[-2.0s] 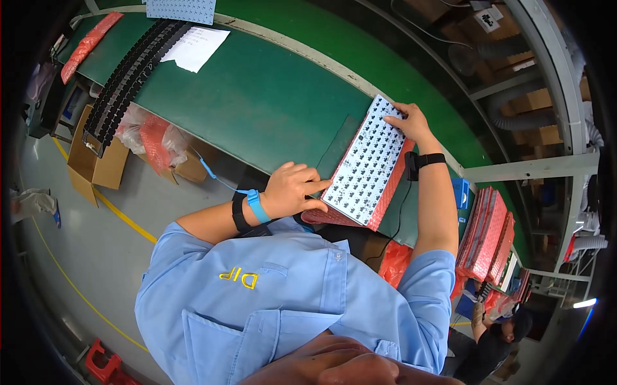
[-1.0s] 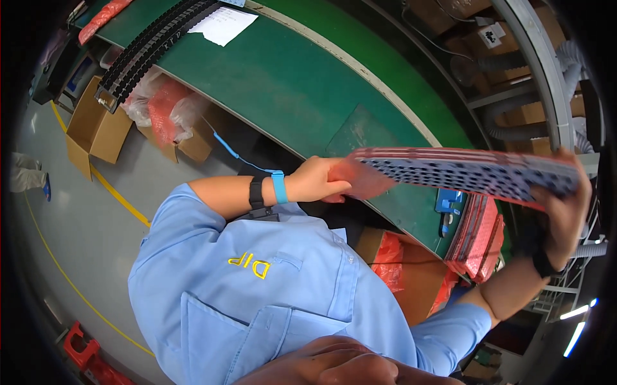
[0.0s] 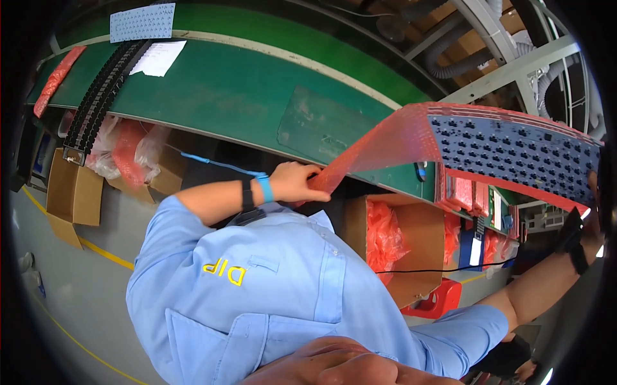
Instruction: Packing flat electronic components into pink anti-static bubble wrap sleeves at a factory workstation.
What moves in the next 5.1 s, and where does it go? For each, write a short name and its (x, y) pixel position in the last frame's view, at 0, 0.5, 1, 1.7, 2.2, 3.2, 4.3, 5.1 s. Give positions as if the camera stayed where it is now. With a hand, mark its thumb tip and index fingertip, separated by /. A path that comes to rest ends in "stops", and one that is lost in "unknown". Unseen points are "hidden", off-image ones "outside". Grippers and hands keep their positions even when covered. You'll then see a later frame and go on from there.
pink bubble wrap bundle of circuit boards: (463, 144) (448, 146) (442, 143) (346, 119) (345, 121) (327, 133) (337, 136) (337, 136)
light blue keyboard circuit board: (511, 156) (504, 140) (499, 138) hidden hidden hidden hidden hidden
light blue keyboard circuit board: hidden hidden outside outside outside outside (218, 10) (342, 26)
left hand: (324, 196)/(324, 174) (288, 160)/(296, 159) (271, 189)/(282, 186) (298, 191)/(313, 184) (296, 195)/(314, 190) (279, 183)/(284, 177) (197, 28)/(179, 18) (285, 44)/(287, 2)
right hand: (591, 177)/(597, 145) (544, 57)/(539, 17) (557, 144)/(559, 121) (320, 155)/(333, 140) (310, 164)/(326, 141) (310, 196)/(313, 187) (347, 165)/(351, 157) (400, 129)/(387, 123)

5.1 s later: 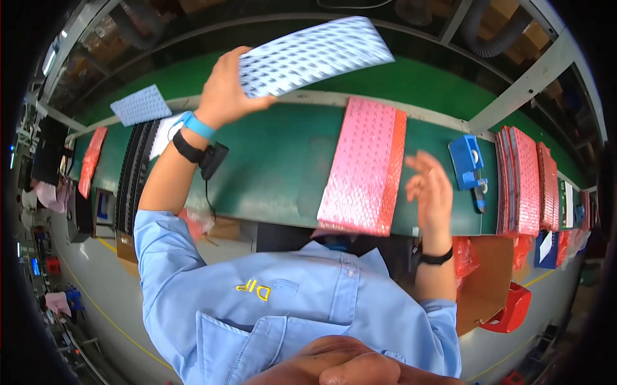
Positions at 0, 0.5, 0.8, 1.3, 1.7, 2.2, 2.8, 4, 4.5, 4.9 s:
pink bubble wrap bundle of circuit boards: (364, 166) (364, 166) (364, 166) (364, 166) (364, 166) (388, 179) (416, 207) (366, 167) (360, 186) (342, 195)
light blue keyboard circuit board: (316, 54) (356, 182) (353, 178) (353, 176) (347, 169) (352, 170) (376, 253) hidden hidden hidden
left hand: (268, 97)/(246, 49) (320, 218)/(303, 172) (331, 219)/(321, 187) (334, 224)/(324, 195) (337, 221)/(324, 196) (337, 221)/(323, 188) (336, 231)/(329, 214) (347, 236)/(353, 229) (331, 221)/(335, 230) (294, 247)/(279, 245)
right hand: (431, 169)/(416, 159) (405, 180)/(397, 158) (391, 201)/(369, 185) (379, 122)/(388, 101) (375, 112)/(383, 93) (382, 112)/(383, 99) (496, 218)/(508, 163) (350, 230)/(359, 205) (358, 201)/(361, 183) (378, 135)/(379, 113)

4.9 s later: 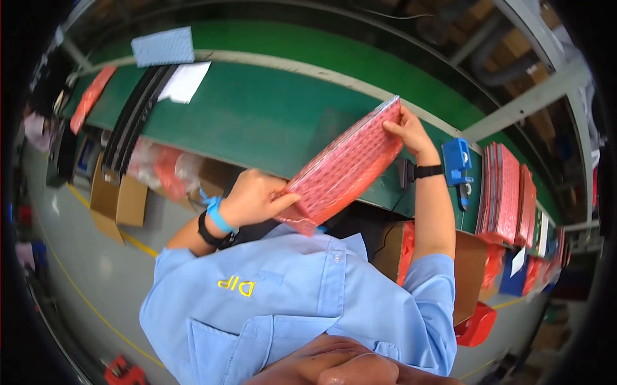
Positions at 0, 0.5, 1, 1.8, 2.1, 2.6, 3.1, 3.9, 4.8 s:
pink bubble wrap bundle of circuit boards: (345, 164) (355, 166) (351, 165) (368, 149) (375, 143) (375, 143) (375, 143) (381, 167) (401, 150)
light blue keyboard circuit board: (163, 47) (163, 47) (163, 47) (163, 47) (163, 47) (160, 41) (361, 148) (372, 140) (398, 159)
left hand: (296, 199)/(280, 197) (273, 195)/(255, 194) (272, 187)/(256, 193) (280, 213)/(278, 208) (219, 52)/(214, 59) (183, 26)/(186, 35) (302, 163)/(350, 167) (332, 174)/(333, 153) (324, 185)/(320, 171)
right hand: (384, 121)/(388, 104) (400, 156)/(407, 140) (397, 150)/(398, 140) (358, 161)/(365, 137) (349, 182)/(352, 163) (343, 183)/(348, 164) (399, 111)/(407, 95) (392, 110)/(401, 99) (458, 152)/(468, 120)

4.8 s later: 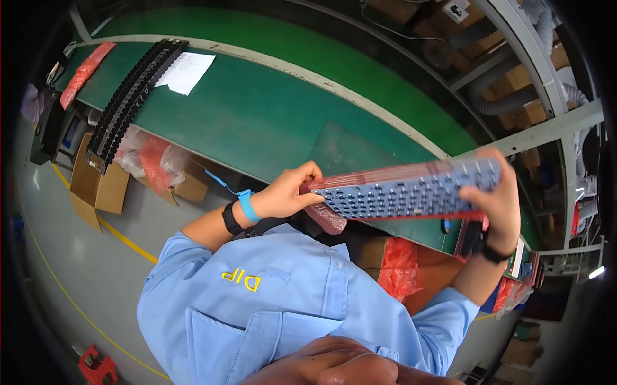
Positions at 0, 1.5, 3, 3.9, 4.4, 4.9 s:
pink bubble wrap bundle of circuit boards: (405, 179) (372, 172) (376, 176) (383, 174) (373, 169) (379, 164)
left hand: (322, 200)/(320, 185) (323, 247)/(327, 242) (337, 238)/(336, 234) (368, 211)/(367, 203) (350, 196)/(353, 181) (341, 222)/(360, 217)
right hand: (459, 192)/(473, 162) (356, 242)/(363, 226) (348, 228)/(348, 236) (380, 219)/(385, 217) (374, 202)/(378, 208) (363, 215)/(372, 204)

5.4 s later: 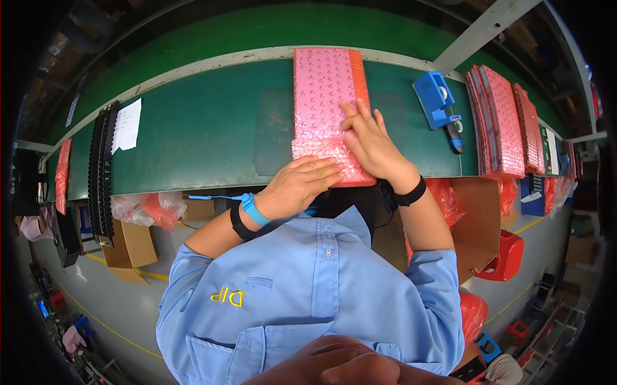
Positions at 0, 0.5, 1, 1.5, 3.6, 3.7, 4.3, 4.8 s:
pink bubble wrap bundle of circuit boards: (331, 114) (330, 114) (330, 114) (330, 114) (317, 113) (314, 112) (306, 149) (305, 171)
left hand: (323, 187)/(339, 175) (320, 187)/(337, 175) (321, 190)/(337, 176) (322, 191)/(335, 174) (305, 165)/(287, 130) (301, 163)/(285, 129) (238, 184)/(240, 165) (238, 201)/(241, 182)
right hand: (352, 135)/(350, 123) (449, 96)/(449, 108) (462, 119)/(455, 126) (437, 128)/(445, 141) (340, 174)/(353, 136) (338, 172)/(351, 135) (360, 140)/(401, 104) (362, 172)/(395, 139)

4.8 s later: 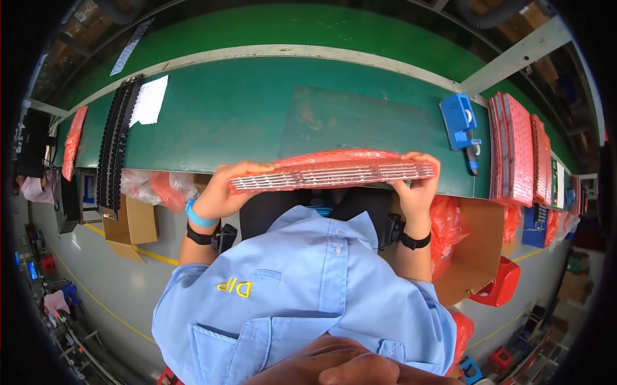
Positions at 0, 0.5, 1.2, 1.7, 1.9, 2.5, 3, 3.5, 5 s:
pink bubble wrap bundle of circuit boards: (333, 171) (329, 171) (328, 172) (335, 169) (345, 166) (331, 135) (393, 140) (532, 155) (531, 160)
left hand: (260, 192)/(266, 173) (260, 190)/(263, 173) (260, 190)/(262, 174) (261, 176)/(262, 157) (267, 165)/(266, 131) (305, 138)/(316, 123) (337, 148)/(354, 123) (291, 131)/(295, 122) (304, 130)/(304, 127)
right hand: (385, 180)/(420, 153) (369, 187)/(385, 168) (379, 184)/(383, 179) (392, 177)/(402, 155) (416, 187)/(424, 173) (385, 193)/(401, 166) (417, 217)/(415, 183) (537, 198)/(539, 184) (392, 144)/(393, 141)

